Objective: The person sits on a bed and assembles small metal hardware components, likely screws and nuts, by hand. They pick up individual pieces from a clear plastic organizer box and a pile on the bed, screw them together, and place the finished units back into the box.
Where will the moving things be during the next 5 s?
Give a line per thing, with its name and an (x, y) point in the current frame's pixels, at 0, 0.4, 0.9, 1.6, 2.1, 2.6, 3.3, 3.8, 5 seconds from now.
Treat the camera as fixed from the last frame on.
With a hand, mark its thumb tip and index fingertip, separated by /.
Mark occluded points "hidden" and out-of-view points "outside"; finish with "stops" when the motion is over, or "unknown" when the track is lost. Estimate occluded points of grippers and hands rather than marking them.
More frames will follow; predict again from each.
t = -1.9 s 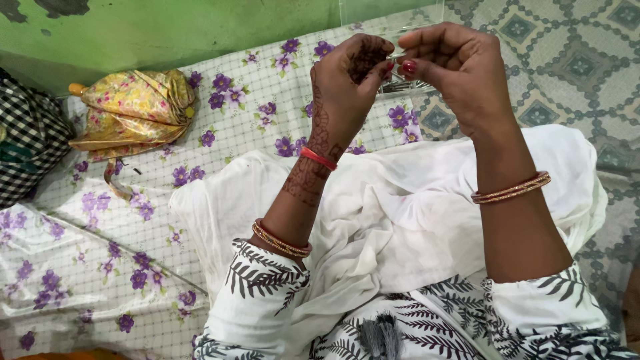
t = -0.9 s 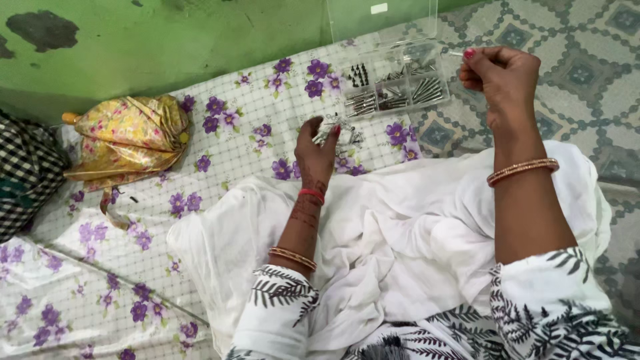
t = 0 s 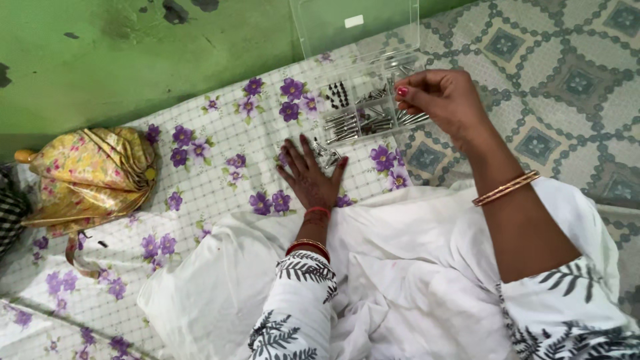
bunch of small silver screws: (325, 155) (322, 153) (312, 177) stops
silver screw: hidden hidden (298, 175) (319, 158) (340, 142) (322, 121) (319, 127) stops
tiny metal nut: hidden hidden hidden (370, 130) (344, 140) (324, 119) (321, 126) stops
left hand: (344, 158)/(300, 136) (322, 158)/(321, 151) (309, 172)/(310, 169) (313, 163)/(311, 162) (336, 142)/(335, 135) (318, 123)/(319, 117) (316, 127)/(318, 119) (312, 128)/(314, 120) (312, 131)/(314, 126)
right hand: (404, 91)/(398, 85) (393, 104)/(389, 99) (384, 123)/(384, 117) (377, 132)/(375, 126) (349, 139)/(346, 137) (328, 115)/(328, 113) (324, 126)/(323, 119) (323, 124)/(323, 118) (324, 129)/(324, 125)

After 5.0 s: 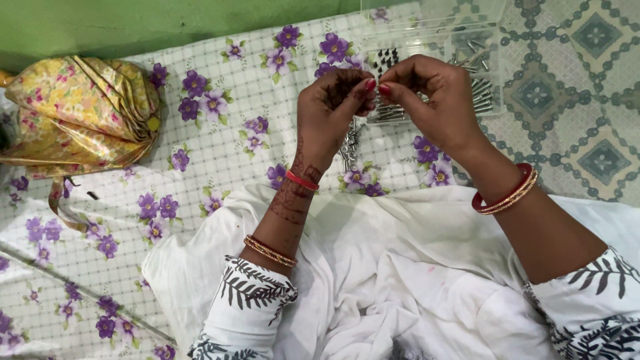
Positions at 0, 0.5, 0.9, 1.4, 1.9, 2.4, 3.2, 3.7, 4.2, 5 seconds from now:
silver screw: (377, 82) (381, 82) (481, 59) hidden hidden hidden hidden hidden hidden hidden
silver screw: hidden hidden hidden hidden hidden (377, 97) (369, 97) (372, 97) (381, 94) (379, 84)
left hand: (365, 87)/(368, 79) (374, 91)/(371, 76) (343, 122)/(339, 112) (329, 127)/(330, 125) (337, 131)/(328, 126) (369, 100)/(375, 92) (363, 102)/(369, 105) (367, 104)/(367, 100) (375, 104)/(372, 97) (372, 87)/(372, 77)
right hand: (385, 87)/(385, 81) (393, 79)/(387, 77) (455, 53)/(457, 52) (441, 57)/(441, 54) (445, 48)/(446, 40) (396, 107)/(390, 87) (388, 102)/(389, 95) (380, 103)/(377, 97) (388, 100)/(388, 99) (386, 89)/(384, 85)

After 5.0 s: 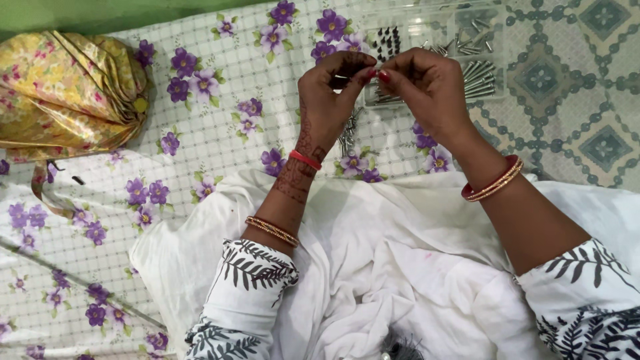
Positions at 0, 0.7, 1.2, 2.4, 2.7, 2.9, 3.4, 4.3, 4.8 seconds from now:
silver screw: hidden hidden hidden hidden hidden hidden hidden (334, 109) (366, 90)
left hand: (369, 72)/(370, 62) (371, 76)/(370, 68) (370, 75)/(369, 67) (360, 102)/(341, 87) (352, 163)/(331, 99) (336, 126)/(330, 99) (334, 121)/(334, 99) (336, 99)/(340, 97) (364, 90)/(364, 80)
right hand: (384, 75)/(382, 70) (386, 75)/(381, 74) (385, 76)/(382, 71) (457, 36)/(451, 37) (499, 32)/(491, 30) (473, 34)/(465, 32) (367, 170)/(368, 153) (365, 123)/(365, 118) (380, 89)/(375, 82)

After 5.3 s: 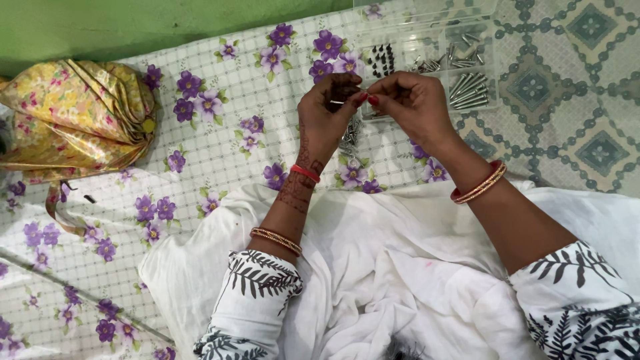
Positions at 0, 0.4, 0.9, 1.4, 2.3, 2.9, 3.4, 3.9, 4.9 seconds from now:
silver screw: (365, 93) (370, 98) (371, 94) (367, 99) (365, 96) (366, 92) (366, 90) (367, 86) (444, 45)
left hand: (361, 95)/(356, 81) (367, 101)/(368, 89) (365, 97)/(364, 89) (363, 97)/(363, 86) (360, 98)/(363, 87) (357, 97)/(359, 87) (355, 96)/(359, 84) (356, 94)/(359, 81) (337, 139)/(331, 124)
right hand: (374, 99)/(369, 90) (379, 95)/(377, 90) (380, 92)/(374, 93) (379, 97)/(373, 94) (377, 95)/(372, 91) (378, 91)/(371, 90) (376, 90)/(371, 89) (377, 88)/(372, 86) (448, 43)/(446, 40)

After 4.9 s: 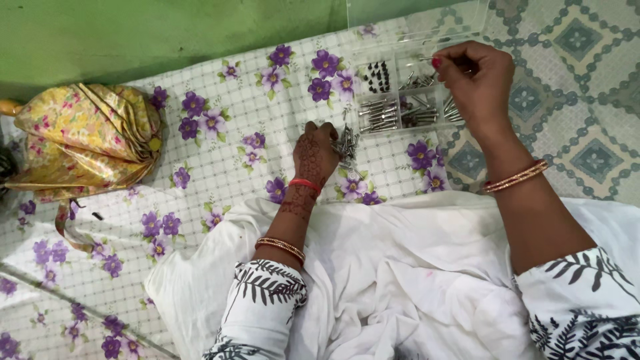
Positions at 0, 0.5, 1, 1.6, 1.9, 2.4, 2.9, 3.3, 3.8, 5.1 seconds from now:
silver screw: hidden hidden hidden hidden (359, 108) (370, 98) (368, 100) (371, 99) (369, 97) (436, 46)
left hand: (337, 152)/(331, 138) (347, 141)/(353, 114) (343, 134)/(346, 126) (351, 126)/(345, 125) (361, 113)/(355, 110) (364, 105)/(360, 86) (362, 97)/(360, 92) (364, 100)/(361, 91) (360, 99)/(358, 89) (357, 119)/(348, 115)
right hand: (439, 60)/(438, 57) (442, 62)/(444, 59) (432, 64)/(435, 60) (404, 92)/(403, 83) (373, 118)/(367, 104) (376, 103)/(372, 87) (380, 98)/(377, 94) (379, 95)/(376, 91) (378, 93)/(375, 91) (437, 49)/(442, 47)

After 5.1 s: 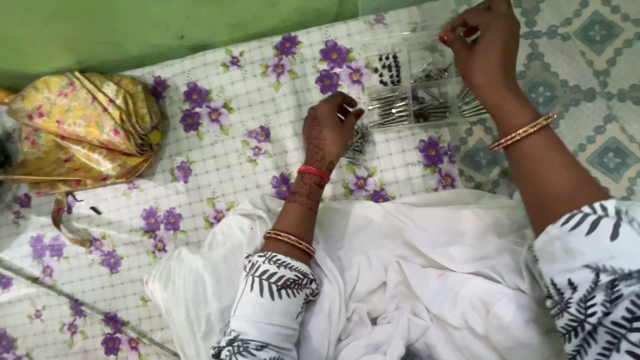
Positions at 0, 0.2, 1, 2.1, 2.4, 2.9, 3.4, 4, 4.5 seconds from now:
bunch of small silver screws: (357, 144) (357, 144) (363, 133) (365, 142) stops
silver screw: hidden hidden hidden hidden (377, 101) (388, 95) stops
left hand: (362, 109)/(353, 105) (355, 119)/(346, 113) (364, 142)/(346, 120) (347, 124)/(347, 121) (372, 106)/(374, 98) (386, 102)/(383, 86) (385, 95)/(382, 86) stops
right hand: (446, 38)/(451, 37) (441, 48)/(447, 44) (420, 68)/(423, 59) (376, 145)/(371, 136) (391, 102)/(384, 97) (401, 92)/(396, 90) stops

